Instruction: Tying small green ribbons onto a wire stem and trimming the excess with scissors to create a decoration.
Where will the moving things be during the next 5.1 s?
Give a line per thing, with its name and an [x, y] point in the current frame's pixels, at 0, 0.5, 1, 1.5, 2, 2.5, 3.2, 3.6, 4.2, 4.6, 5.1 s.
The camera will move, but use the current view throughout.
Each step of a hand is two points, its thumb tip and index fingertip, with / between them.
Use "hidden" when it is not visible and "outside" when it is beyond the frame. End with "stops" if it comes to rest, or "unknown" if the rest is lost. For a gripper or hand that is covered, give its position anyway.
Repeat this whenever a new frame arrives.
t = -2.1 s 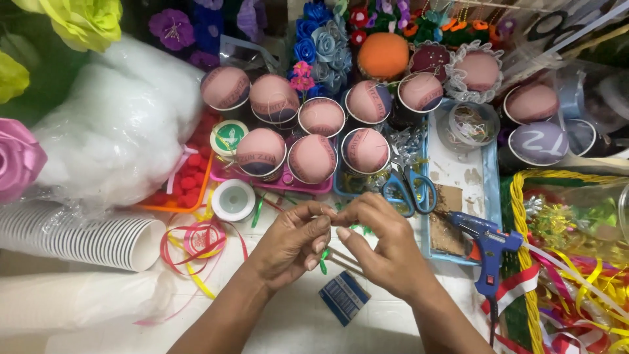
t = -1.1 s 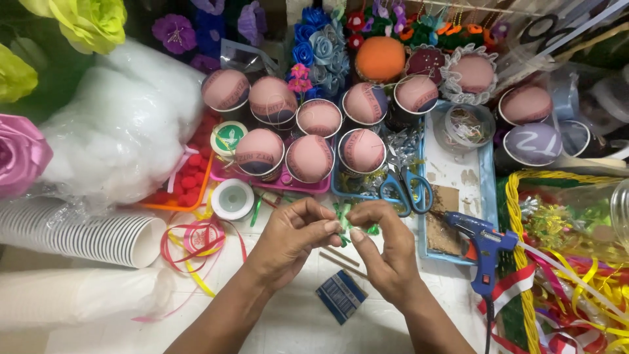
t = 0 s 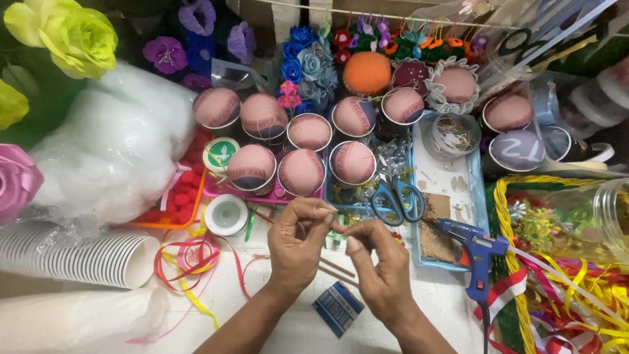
small green ribbon piece on thin wire: [332, 220] [336, 226] [336, 225] [341, 226] [335, 232] [333, 232] [330, 228] [330, 226] [339, 232] [347, 252] [336, 264]
left hand: [331, 216]/[326, 218] [335, 222]/[328, 220] [334, 223]/[327, 219] [335, 227]/[332, 221] [333, 228]/[335, 222] [324, 217]/[330, 216] [309, 206]/[315, 209] [304, 204]/[310, 205] [311, 204]/[317, 205] [299, 242]/[313, 263] [337, 277]/[333, 269]
right hand: [351, 239]/[347, 239] [343, 224]/[341, 232] [340, 226]/[337, 227] [358, 228]/[353, 229] [364, 223]/[361, 226] [360, 218]/[357, 223] [358, 218]/[355, 226] [357, 222]/[355, 228] [373, 218]/[371, 223] [379, 244]/[381, 250] [368, 269]/[370, 275]

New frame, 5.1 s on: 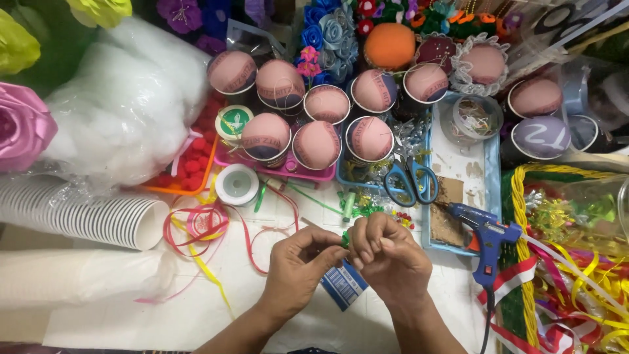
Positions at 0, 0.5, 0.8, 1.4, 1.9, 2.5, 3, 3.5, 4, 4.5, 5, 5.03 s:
small green ribbon piece on thin wire: [346, 239] [337, 226] [342, 234] [334, 217] [327, 203] [333, 194] [337, 204] [339, 205] [349, 235] [336, 196] [342, 199] [342, 200]
left hand: [345, 252]/[341, 244] [327, 233]/[330, 235] [327, 235]/[330, 243] [318, 227]/[318, 234] [312, 210]/[315, 214] [320, 203]/[322, 206] [325, 211]/[328, 216] [329, 222]/[325, 232] [337, 235]/[330, 245] [328, 199]/[327, 208] [329, 204]/[336, 203] [328, 204]/[336, 202]
right hand: [380, 244]/[381, 250] [374, 238]/[373, 245] [357, 226]/[358, 234] [328, 228]/[332, 230] [333, 230]/[333, 235] [346, 234]/[347, 237] [348, 226]/[353, 231] [345, 218]/[351, 226] [343, 218]/[349, 224] [345, 224]/[349, 233] [343, 213]/[345, 219] [344, 215]/[344, 218]

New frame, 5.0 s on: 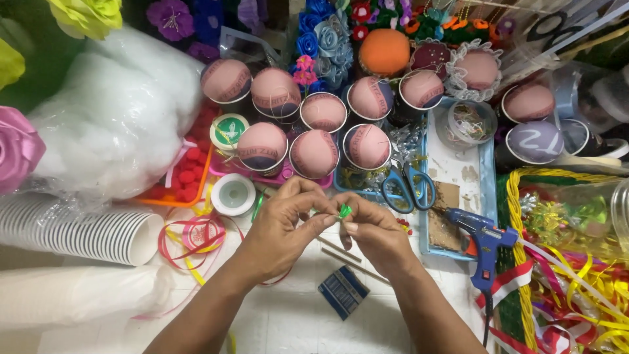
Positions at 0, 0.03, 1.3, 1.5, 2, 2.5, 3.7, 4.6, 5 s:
small green ribbon piece on thin wire: [345, 211] [345, 212] [329, 208] [331, 208] [336, 227] [337, 210] [339, 234] [345, 223] [340, 231]
left hand: [332, 217]/[339, 216] [331, 217]/[339, 215] [325, 218]/[327, 221] [327, 218]/[328, 220] [330, 227]/[330, 232] [330, 221]/[331, 223] [336, 217]/[337, 218] [314, 194]/[322, 181] [342, 235]/[338, 222]
right hand: [346, 225]/[347, 230] [347, 227]/[347, 230] [352, 232]/[350, 240] [355, 231]/[354, 238] [364, 233]/[361, 240] [348, 218]/[340, 207] [341, 233]/[338, 237] [349, 224]/[341, 231] [344, 229]/[336, 234]

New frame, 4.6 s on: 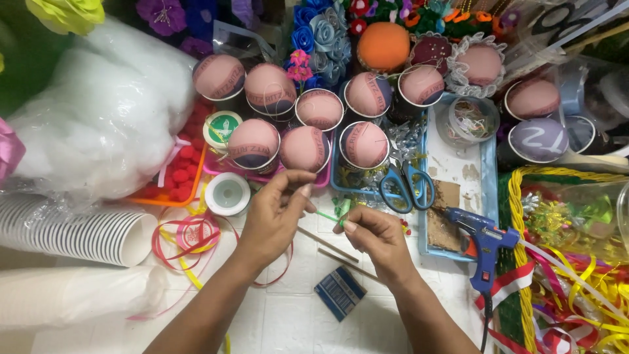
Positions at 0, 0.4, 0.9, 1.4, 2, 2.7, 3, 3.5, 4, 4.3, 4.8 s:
small green ribbon piece on thin wire: [341, 222] [336, 230] [334, 246] [326, 251] [318, 251] [319, 258] [318, 260] [314, 255] [306, 256] [307, 268] [285, 265]
left hand: [309, 192]/[318, 179] [338, 234]/[335, 221] [333, 233]/[336, 233] [326, 238]/[325, 236] [320, 241]/[321, 227] [327, 234]/[330, 228] [321, 242]/[326, 231] [321, 250]/[325, 231] [312, 246]/[324, 239] [318, 252]/[328, 244] [294, 247]/[303, 244]
right hand: [345, 224]/[338, 230] [341, 229]/[333, 233] [350, 224]/[341, 221] [332, 239]/[317, 214] [329, 241]/[329, 246] [340, 227]/[338, 239] [336, 230]/[343, 241] [338, 232]/[347, 243] [345, 230]/[332, 219] [357, 223]/[330, 213] [338, 213]/[325, 211]

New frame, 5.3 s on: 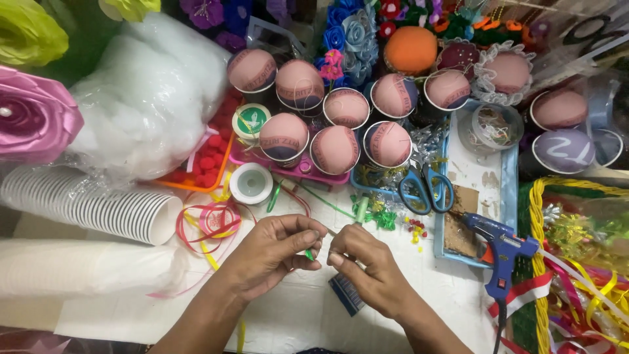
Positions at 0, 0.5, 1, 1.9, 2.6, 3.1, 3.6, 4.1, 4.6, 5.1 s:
small green ribbon piece on thin wire: [310, 255] [314, 254] [322, 241] [328, 235] [337, 230] [339, 234] [342, 220] [342, 212] [333, 218] [330, 232]
left hand: [316, 235]/[325, 232] [319, 240]/[324, 229] [322, 233]/[333, 214] [329, 235]/[329, 205] [335, 230]/[335, 218] [340, 235]/[334, 221] [339, 230]/[343, 227] [338, 230]/[335, 212] [337, 233]/[340, 210] [332, 239]/[341, 231]
right hand: [331, 254]/[337, 265] [332, 235]/[329, 247] [329, 221]/[331, 226] [341, 224]/[343, 230] [349, 226]/[348, 235] [355, 225]/[350, 230] [354, 219]/[353, 225] [352, 217]/[341, 221] [348, 229]/[342, 232] [355, 226]/[358, 233]

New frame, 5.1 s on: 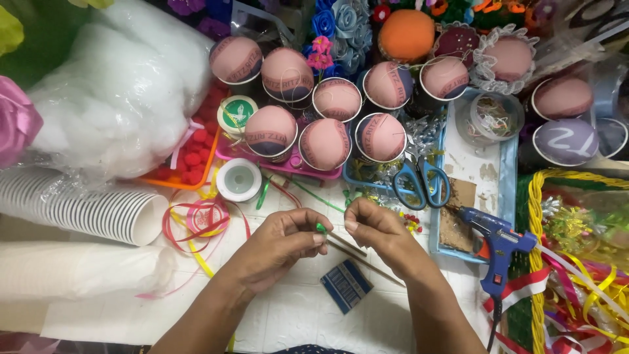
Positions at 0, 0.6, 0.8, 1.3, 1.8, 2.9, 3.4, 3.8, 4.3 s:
small green ribbon piece on thin wire: [321, 229] [320, 249] [323, 252] [313, 236] [309, 234] [298, 240] hidden hidden hidden
left hand: [324, 237]/[332, 228] [322, 250]/[340, 234] [325, 253]/[337, 249] [317, 238]/[327, 227] [311, 236]/[325, 230] [306, 227]/[309, 232] [310, 218]/[316, 211] [342, 189]/[352, 185] [372, 169]/[382, 164]
right hand: [347, 223]/[350, 230] [357, 216]/[360, 225] [352, 214]/[358, 220] [321, 252]/[323, 245] [331, 242]/[331, 254] [337, 238]/[337, 249] [332, 208]/[329, 211] [361, 168]/[357, 160] [388, 169]/[377, 158]

